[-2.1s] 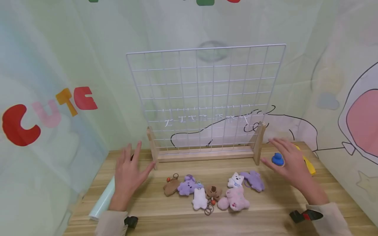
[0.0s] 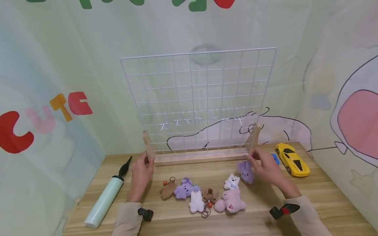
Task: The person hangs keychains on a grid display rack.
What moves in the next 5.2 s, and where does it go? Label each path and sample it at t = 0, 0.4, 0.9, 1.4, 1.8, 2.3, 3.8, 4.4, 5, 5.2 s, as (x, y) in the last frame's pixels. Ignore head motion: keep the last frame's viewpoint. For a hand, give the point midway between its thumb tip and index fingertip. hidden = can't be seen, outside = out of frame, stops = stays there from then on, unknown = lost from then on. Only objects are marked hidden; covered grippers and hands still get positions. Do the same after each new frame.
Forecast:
purple plush keychain: (246, 172) (249, 150) (241, 141) (237, 141) stops
white plush dog keychain: (232, 182) (232, 182) (232, 182) (232, 182) (232, 182) (232, 182) (232, 183) (234, 177) (233, 167) (232, 166)
right hand: (240, 157) (244, 135) (239, 128) (236, 129) (237, 129) (242, 136) (228, 179) (232, 171) (234, 163) (233, 161)

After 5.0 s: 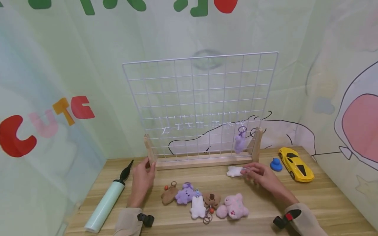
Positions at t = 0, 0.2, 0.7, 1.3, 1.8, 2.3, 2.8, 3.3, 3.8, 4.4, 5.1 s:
white plush dog keychain: (235, 171) (234, 171) (234, 163) (234, 146) (232, 138) (229, 140) (229, 140) (226, 136) stops
right hand: (237, 167) (235, 165) (233, 153) (230, 135) (226, 128) (225, 127) (225, 128) (224, 136) (220, 165) (223, 187) (232, 201)

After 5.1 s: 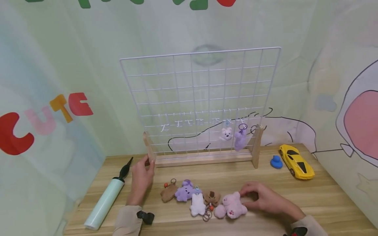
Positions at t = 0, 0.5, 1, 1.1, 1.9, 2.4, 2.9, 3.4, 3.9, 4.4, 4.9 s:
pink plush keychain with pompom: (233, 205) (234, 204) (233, 204) (234, 205) (232, 190) (227, 170) (219, 154) (217, 151) (213, 144) (212, 140) (211, 137)
right hand: (232, 199) (232, 192) (230, 194) (231, 194) (233, 178) (224, 159) (217, 143) (214, 135) (212, 130) (210, 126) (211, 122)

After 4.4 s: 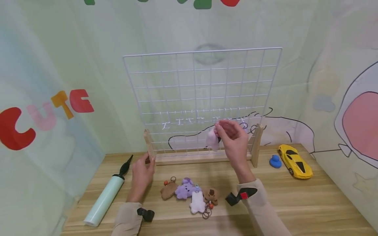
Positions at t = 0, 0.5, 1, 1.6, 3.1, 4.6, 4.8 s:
pink plush keychain with pompom: (213, 139) (212, 136) (212, 136) (216, 132) stops
brown capybara plush keychain: (211, 197) (211, 197) (211, 197) (211, 197) (211, 192) (218, 182) (220, 180)
right hand: (211, 125) (212, 121) (213, 123) (211, 154) (211, 203) (222, 172) (223, 168)

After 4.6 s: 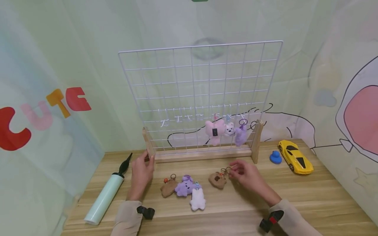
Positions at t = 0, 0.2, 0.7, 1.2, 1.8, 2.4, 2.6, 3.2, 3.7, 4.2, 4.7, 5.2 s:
brown capybara plush keychain: (218, 180) (220, 177) (221, 166) (214, 155) (201, 142) (195, 133) (197, 132) (201, 131) stops
right hand: (222, 169) (223, 165) (215, 155) (209, 145) (199, 129) (197, 121) (198, 122) (201, 123) (201, 140) (198, 171) (192, 182) (191, 186)

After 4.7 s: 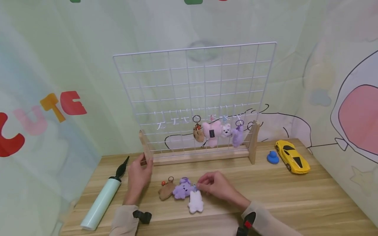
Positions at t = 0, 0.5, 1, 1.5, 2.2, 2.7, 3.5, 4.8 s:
white plush dog keychain: (196, 202) (197, 202) (196, 203) (199, 198) (202, 172) (201, 163) (194, 158) (184, 141)
right hand: (190, 185) (189, 189) (188, 189) (191, 184) (197, 163) (195, 155) (186, 145) (181, 127)

